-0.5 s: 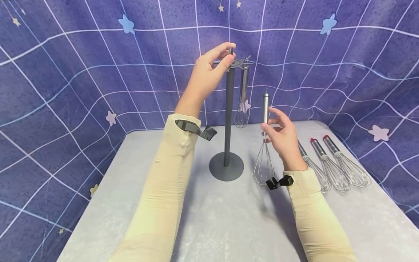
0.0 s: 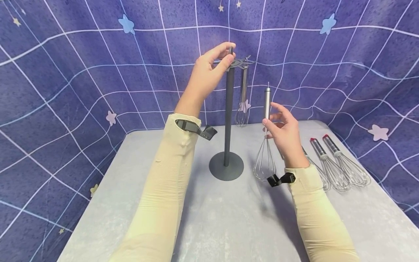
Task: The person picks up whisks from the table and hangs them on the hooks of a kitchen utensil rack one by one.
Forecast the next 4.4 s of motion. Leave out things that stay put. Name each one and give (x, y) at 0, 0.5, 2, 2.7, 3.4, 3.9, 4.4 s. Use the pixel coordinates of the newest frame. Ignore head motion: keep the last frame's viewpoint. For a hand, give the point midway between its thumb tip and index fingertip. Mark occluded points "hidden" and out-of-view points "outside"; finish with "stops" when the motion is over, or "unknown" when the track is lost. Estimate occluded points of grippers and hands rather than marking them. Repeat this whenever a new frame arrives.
large steel-handled whisk: (266, 132) (267, 128) (264, 118) (261, 115) (257, 115) (254, 117) (253, 117)
right hand: (262, 111) (264, 108) (261, 99) (258, 97) (253, 97) (249, 99) (248, 99)

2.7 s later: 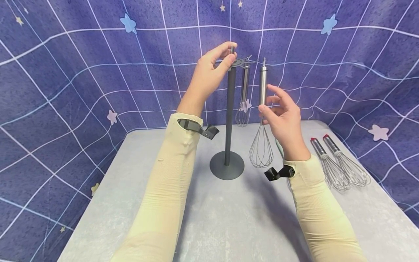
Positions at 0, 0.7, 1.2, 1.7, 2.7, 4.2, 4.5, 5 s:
large steel-handled whisk: (263, 114) (259, 114) (255, 116) (254, 117) (246, 114) stops
right hand: (259, 96) (255, 97) (251, 99) (250, 99) (243, 108) (239, 125) stops

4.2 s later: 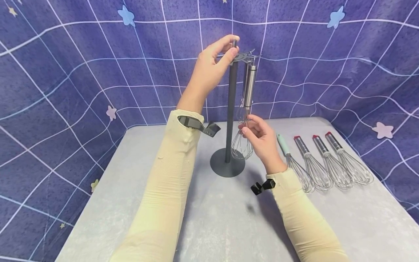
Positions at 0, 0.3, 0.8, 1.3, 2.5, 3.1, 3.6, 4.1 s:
right hand: (241, 123) (242, 124) (242, 124) (244, 122) (248, 122) (251, 122) (255, 122) (267, 117)

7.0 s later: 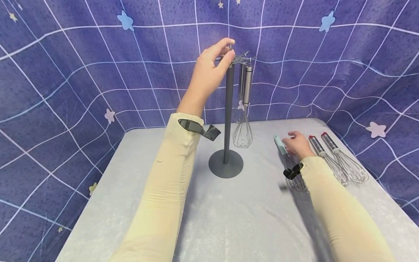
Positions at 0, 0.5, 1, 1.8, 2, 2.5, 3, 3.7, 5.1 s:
mint green-handled whisk: (287, 159) (287, 159) (286, 160) (286, 159) (286, 158) (284, 152) (282, 150) (280, 148) (279, 143)
right hand: (282, 137) (280, 145) (277, 151) (278, 149) (278, 146) (276, 139) (274, 136) (272, 135) (270, 132)

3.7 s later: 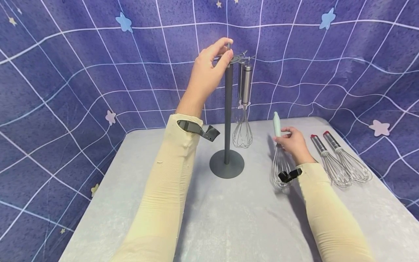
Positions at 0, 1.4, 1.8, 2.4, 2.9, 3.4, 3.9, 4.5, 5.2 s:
mint green-handled whisk: (279, 148) (275, 144) (277, 142) (278, 138) (279, 133) (279, 130) (279, 128) (280, 125) (280, 124)
right hand: (273, 135) (271, 132) (274, 129) (274, 124) (274, 121) (274, 120) (275, 117) stops

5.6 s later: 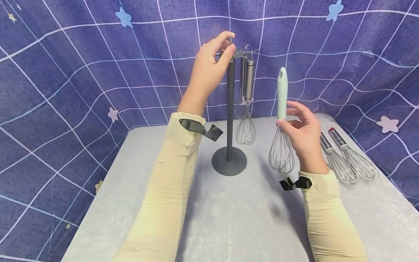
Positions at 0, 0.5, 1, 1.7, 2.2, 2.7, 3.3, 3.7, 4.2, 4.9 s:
mint green-handled whisk: (282, 121) (280, 115) (278, 112) (276, 109) (274, 109) (272, 107) (270, 107) (267, 107) (265, 108) (262, 109)
right hand: (278, 112) (277, 107) (274, 104) (272, 101) (270, 100) (268, 99) (265, 98) (262, 99) (261, 99) (257, 101)

